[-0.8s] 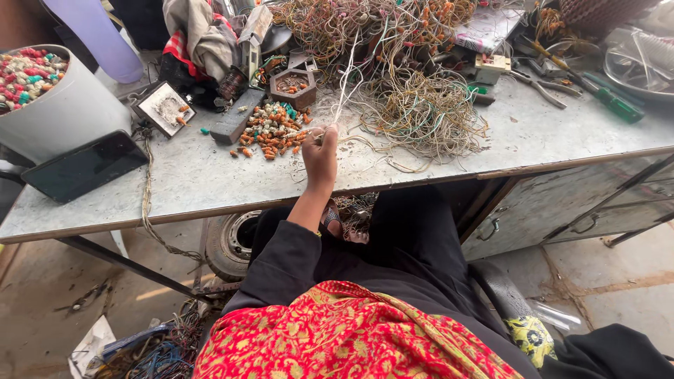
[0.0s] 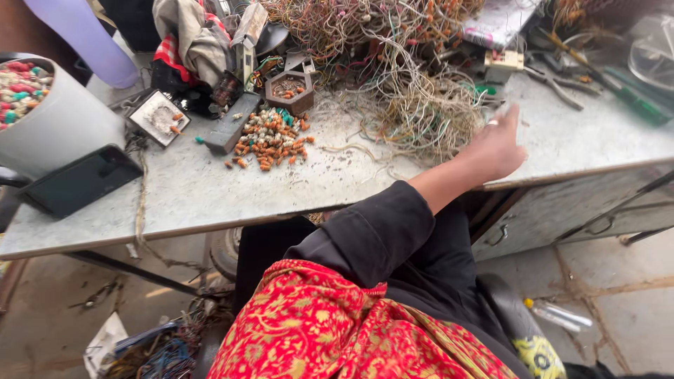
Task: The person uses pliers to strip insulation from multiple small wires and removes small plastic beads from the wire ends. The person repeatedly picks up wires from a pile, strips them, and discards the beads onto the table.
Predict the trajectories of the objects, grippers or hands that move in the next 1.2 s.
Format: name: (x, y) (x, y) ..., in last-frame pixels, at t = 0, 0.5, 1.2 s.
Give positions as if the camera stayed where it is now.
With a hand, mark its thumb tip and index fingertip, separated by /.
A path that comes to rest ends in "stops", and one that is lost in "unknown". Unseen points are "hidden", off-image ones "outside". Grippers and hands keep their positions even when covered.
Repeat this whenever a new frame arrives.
red-handled pliers: hidden (626, 227) (361, 84)
thin white wire: (388, 58) (383, 32) (321, 37)
left hand: (520, 147)/(513, 99) (395, 65)/(411, 53) (309, 56)/(310, 55)
right hand: (542, 224)/(512, 220) (593, 163)/(561, 158) (356, 65)/(343, 76)

